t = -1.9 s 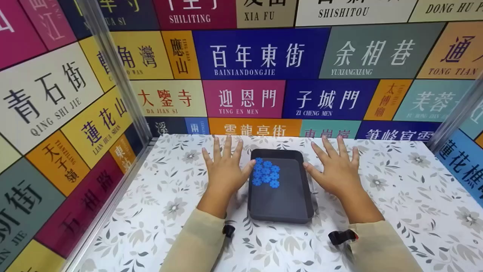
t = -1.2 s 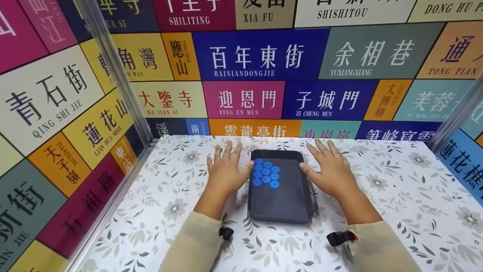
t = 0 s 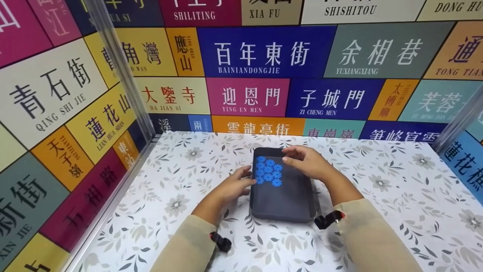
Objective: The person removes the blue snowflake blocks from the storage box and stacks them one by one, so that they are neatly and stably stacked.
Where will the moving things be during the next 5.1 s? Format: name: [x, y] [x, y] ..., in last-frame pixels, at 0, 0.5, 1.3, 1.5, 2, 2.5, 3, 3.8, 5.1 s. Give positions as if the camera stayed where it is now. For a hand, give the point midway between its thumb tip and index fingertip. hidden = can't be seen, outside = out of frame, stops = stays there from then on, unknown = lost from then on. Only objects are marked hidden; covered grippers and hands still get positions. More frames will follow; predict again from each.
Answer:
blue snowflake block: [277, 182] [277, 182] [277, 182] [277, 182] [275, 182] [276, 181] [273, 179] [296, 158] [327, 170]
right hand: [287, 153] [282, 163] [280, 175] [280, 177] [281, 179] [281, 179] [277, 173] [302, 151] [333, 163]

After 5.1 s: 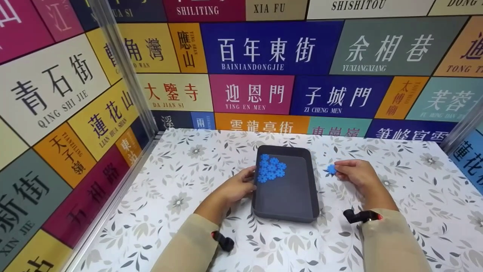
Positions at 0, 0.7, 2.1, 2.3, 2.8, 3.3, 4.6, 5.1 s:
blue snowflake block: [280, 173] [280, 173] [280, 173] [280, 173] [280, 173] [280, 173] [278, 171] [286, 160]
right hand: [338, 162] [339, 164] [304, 147] [295, 147] [284, 152] [283, 164] [282, 163] [292, 153]

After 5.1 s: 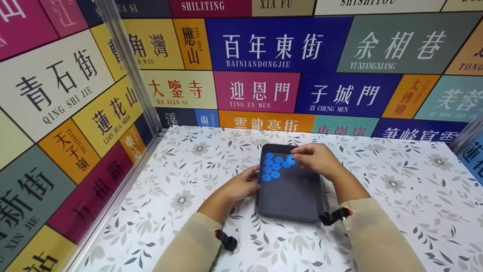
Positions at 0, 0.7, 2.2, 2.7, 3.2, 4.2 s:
blue snowflake block: [291, 159] [329, 161] [336, 171] stops
right hand: [297, 152] [336, 153] [345, 164] [345, 164] [345, 164] [323, 153]

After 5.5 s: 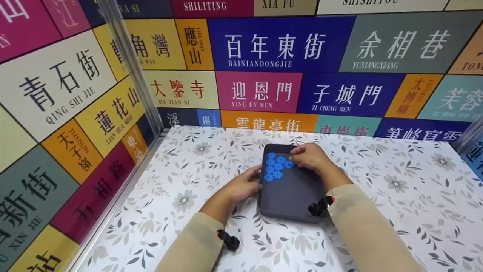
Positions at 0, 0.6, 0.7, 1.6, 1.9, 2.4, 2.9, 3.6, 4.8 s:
blue snowflake block: [289, 165] [289, 165] [289, 165] [288, 164] [288, 162] [285, 157] [306, 150] [338, 161] [338, 170]
right hand: [295, 154] [293, 159] [293, 160] [294, 162] [294, 160] [292, 151] [314, 142] [345, 154] [346, 163]

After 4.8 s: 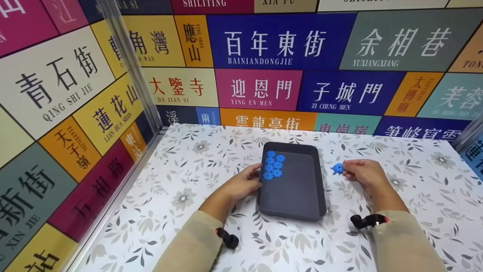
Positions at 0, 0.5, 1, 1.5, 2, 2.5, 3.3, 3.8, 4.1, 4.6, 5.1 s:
blue snowflake block: [278, 173] [278, 173] [278, 173] [278, 173] [278, 173] [278, 173] [278, 173] [278, 173] [276, 172] [277, 167] [296, 152]
right hand: [346, 162] [346, 162] [347, 161] [342, 153] [310, 140] [287, 147] [282, 166] [282, 169] [283, 170] [283, 162] [302, 145]

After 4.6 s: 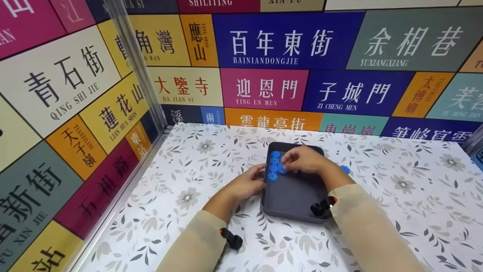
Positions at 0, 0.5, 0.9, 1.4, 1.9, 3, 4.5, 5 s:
blue snowflake block: [281, 168] [301, 152] [328, 156] [345, 164] [345, 168] stops
right hand: [288, 163] [308, 145] [334, 149] [350, 156] [353, 160] [353, 161] [291, 146] [287, 151]

